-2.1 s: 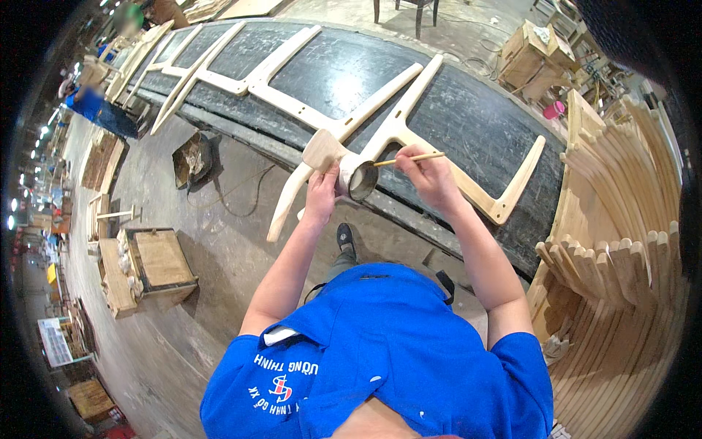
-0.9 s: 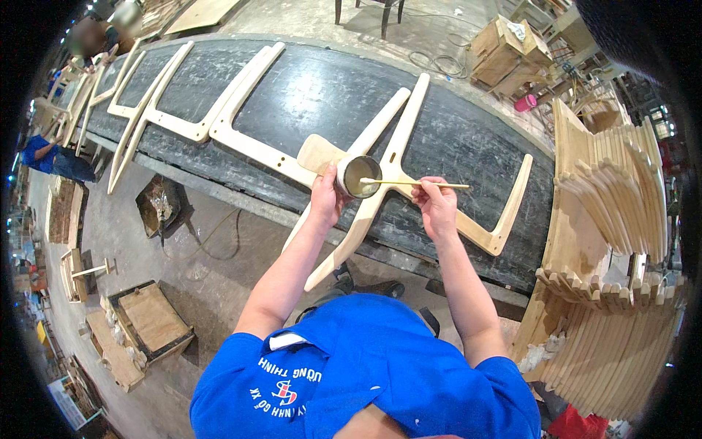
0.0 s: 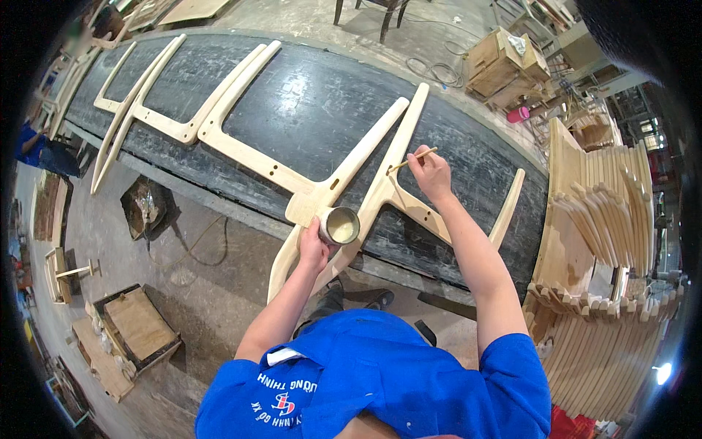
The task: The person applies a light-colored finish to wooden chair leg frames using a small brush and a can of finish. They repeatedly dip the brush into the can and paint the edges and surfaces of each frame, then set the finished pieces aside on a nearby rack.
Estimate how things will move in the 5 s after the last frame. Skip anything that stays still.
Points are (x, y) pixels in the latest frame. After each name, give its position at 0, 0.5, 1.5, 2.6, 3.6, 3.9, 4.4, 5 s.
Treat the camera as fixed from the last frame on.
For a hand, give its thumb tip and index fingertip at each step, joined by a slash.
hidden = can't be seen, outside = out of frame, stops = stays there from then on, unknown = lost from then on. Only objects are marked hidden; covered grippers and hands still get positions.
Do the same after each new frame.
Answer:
small can of finish on a flat wooden base: (337, 225) (326, 236) (339, 220) (412, 205) (355, 224) (352, 226) (356, 228) (404, 220)
thin wooden brush: (412, 159) (397, 159) (419, 161) (454, 215) (440, 203) (444, 199) (436, 198) (471, 231)
left hand: (314, 215)/(328, 214) (304, 229)/(317, 226) (318, 212)/(328, 209) (391, 195)/(403, 193) (333, 224)/(346, 215) (331, 225)/(345, 217) (335, 229)/(349, 222) (391, 213)/(393, 208)
right hand: (410, 156)/(417, 158) (392, 158)/(398, 160) (416, 165)/(418, 165) (466, 212)/(464, 217) (434, 200)/(441, 201) (441, 195)/(447, 196) (431, 198)/(438, 197) (471, 231)/(469, 230)

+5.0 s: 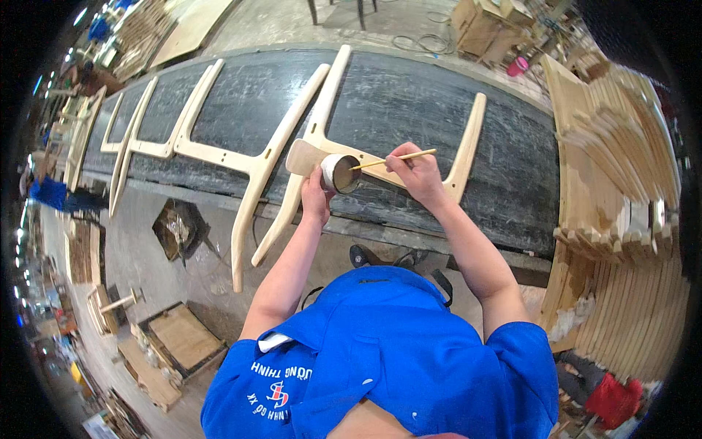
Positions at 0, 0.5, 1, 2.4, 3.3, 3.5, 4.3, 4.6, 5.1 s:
small can of finish on a flat wooden base: (337, 172) (388, 164) (438, 175) (367, 202) (372, 204) (375, 204) (374, 207) (391, 197) (412, 183)
thin wooden brush: (393, 159) (457, 172) (481, 188) (474, 177) (474, 180) (462, 189) (477, 199) (526, 176) (663, 155)
left hand: (316, 167)/(324, 164) (364, 152)/(378, 149) (419, 162)/(432, 164) (346, 199)/(362, 193) (353, 203)/(367, 196) (356, 202)/(370, 196) (355, 205)/(368, 199) (375, 191)/(389, 185) (395, 180)/(409, 173)
right hand: (390, 158)/(392, 159) (469, 170)/(467, 172) (495, 183)/(491, 191) (471, 175)/(477, 177) (469, 179)/(473, 180) (457, 188)/(463, 189) (476, 203)/(474, 203) (534, 169)/(527, 173) (665, 150)/(663, 148)

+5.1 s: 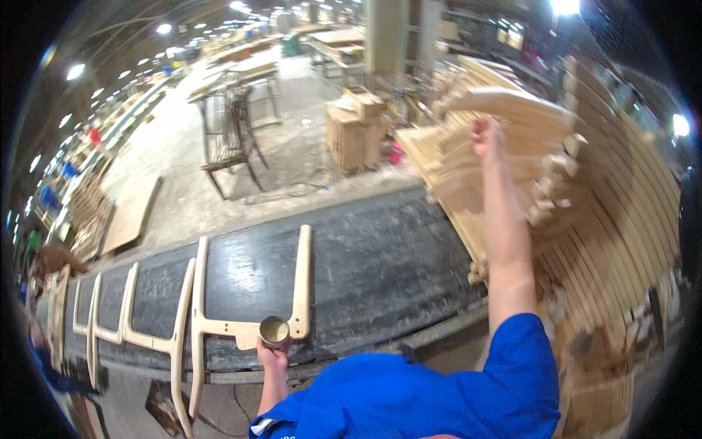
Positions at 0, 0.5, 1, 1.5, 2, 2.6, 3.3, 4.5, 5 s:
small can of finish on a flat wooden base: (272, 331) (255, 379) (270, 369) (273, 366) (274, 394) (307, 353) (321, 317) (287, 326) (283, 336)
thin wooden brush: (488, 121) (483, 121) (478, 120) (524, 251) (505, 270) (488, 285) (357, 288) (335, 280) (332, 279)
pale wooden chair leg frame: hidden hidden (461, 89) (430, 119) (385, 258) (400, 279) stops
left hand: (256, 334)/(267, 325) (241, 389)/(247, 376) (255, 376)/(265, 363) (255, 370)/(267, 359) (256, 398)/(268, 389) (288, 353)/(301, 346) (300, 315)/(306, 310) (268, 329)/(278, 323) (264, 340)/(276, 331)
right hand: (486, 113)/(483, 114) (486, 67)/(482, 78) (497, 91)/(492, 83) (533, 204)/(507, 195) (499, 352)/(483, 331) (486, 270)/(489, 274) (360, 272)/(360, 281) (331, 279)/(337, 277) (328, 279)/(333, 277)

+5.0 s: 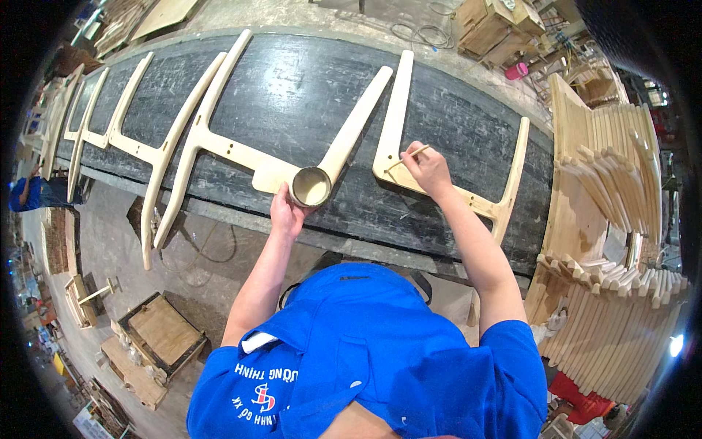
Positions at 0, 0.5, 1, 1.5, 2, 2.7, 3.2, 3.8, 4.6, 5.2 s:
small can of finish on a flat wooden base: (308, 187) (310, 190) (324, 181) (402, 174) (444, 181) (401, 190) (389, 195) (395, 194) (477, 198) (499, 198)
thin wooden brush: (408, 157) (406, 148) (408, 162) (461, 181) (495, 204) (500, 207) (491, 200) (482, 193) (518, 216) (532, 229)
left hand: (283, 183)/(301, 177) (286, 185)/(301, 180) (302, 172)/(314, 170) (384, 159)/(393, 156) (428, 167)/(439, 166) (383, 182)/(394, 179) (371, 188)/(384, 183) (377, 186)/(390, 183) (471, 182)/(470, 179) (494, 182)/(497, 183)
right hand: (404, 154)/(410, 155) (400, 147)/(405, 148) (406, 162)/(407, 160) (462, 172)/(459, 180) (507, 205)/(504, 205) (498, 204)/(503, 208) (490, 196)/(494, 200) (479, 192)/(485, 194) (520, 211)/(516, 216) (539, 231)/(537, 232)

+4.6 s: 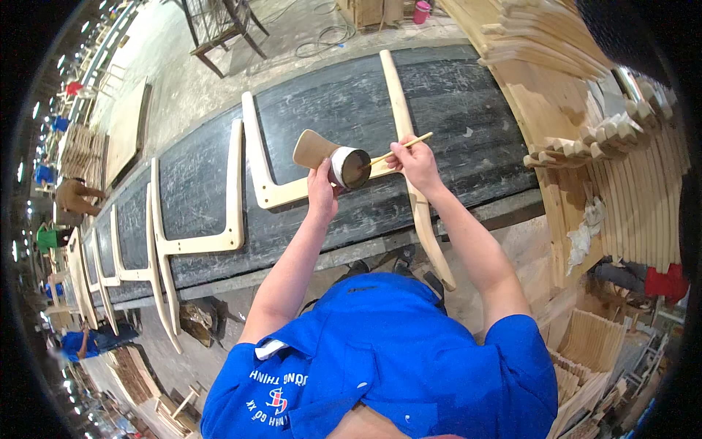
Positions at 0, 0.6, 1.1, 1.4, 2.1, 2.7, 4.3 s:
small can of finish on a flat wooden base: (347, 166) (380, 146) (367, 160) (355, 173) (351, 179) (350, 183) (399, 241)
thin wooden brush: (397, 150) (439, 148) (442, 129) (424, 129) (410, 128) (409, 130) hidden
left hand: (324, 159)/(329, 155) (358, 138)/(368, 134) (346, 157)/(360, 152) (334, 171)/(345, 166) (327, 179)/(340, 173) (328, 184)/(339, 178) (389, 256)/(392, 235)
right hand: (394, 144)/(396, 151) (449, 143)/(448, 146) (443, 121)/(446, 129) (420, 125)/(430, 129) (406, 128)/(410, 127) (409, 132)/(409, 128) unknown

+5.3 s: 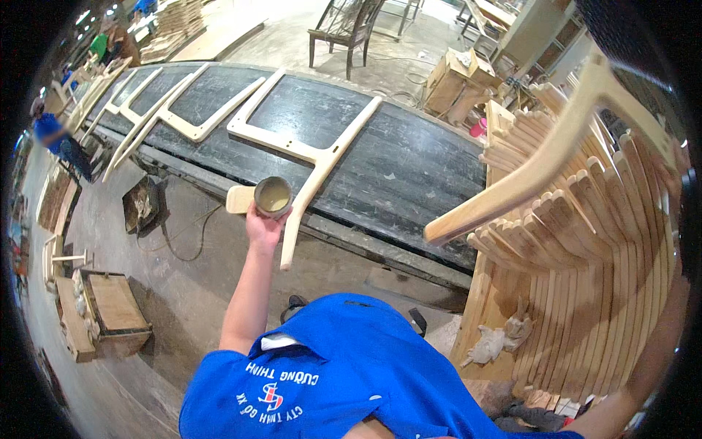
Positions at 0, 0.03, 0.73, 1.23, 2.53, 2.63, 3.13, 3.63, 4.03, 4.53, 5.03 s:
small can of finish on a flat wooden base: (270, 196) (259, 202) (203, 256) (276, 200) (323, 150) (327, 149) (329, 153) (299, 180) (297, 178) (299, 178) (335, 162)
thin wooden brush: hidden hidden (440, 149) hidden (367, 141) (370, 143) (381, 138) (361, 137) (351, 140) (354, 136) (373, 146)
pale wooden chair leg frame: (647, 126) (629, 114) (401, 167) (384, 174) stops
left hand: (249, 202)/(262, 192) (244, 204)/(257, 193) (187, 261)/(198, 251) (258, 196)/(270, 191) (305, 142)/(315, 144) (309, 142)/(319, 143) (315, 147)/(321, 151) (281, 176)/(291, 176) (279, 174)/(287, 174) (281, 174)/(289, 174) (320, 153)/(326, 155)
right hand: (638, 138)/(651, 115) (638, 138)/(651, 115) (398, 180)/(407, 162) (388, 137)/(396, 137) (376, 138)/(374, 138) (378, 141)/(377, 139) (387, 132)/(386, 137) (359, 135)/(364, 137) (349, 138)/(354, 139) (352, 137)/(356, 135) (372, 142)/(374, 147)

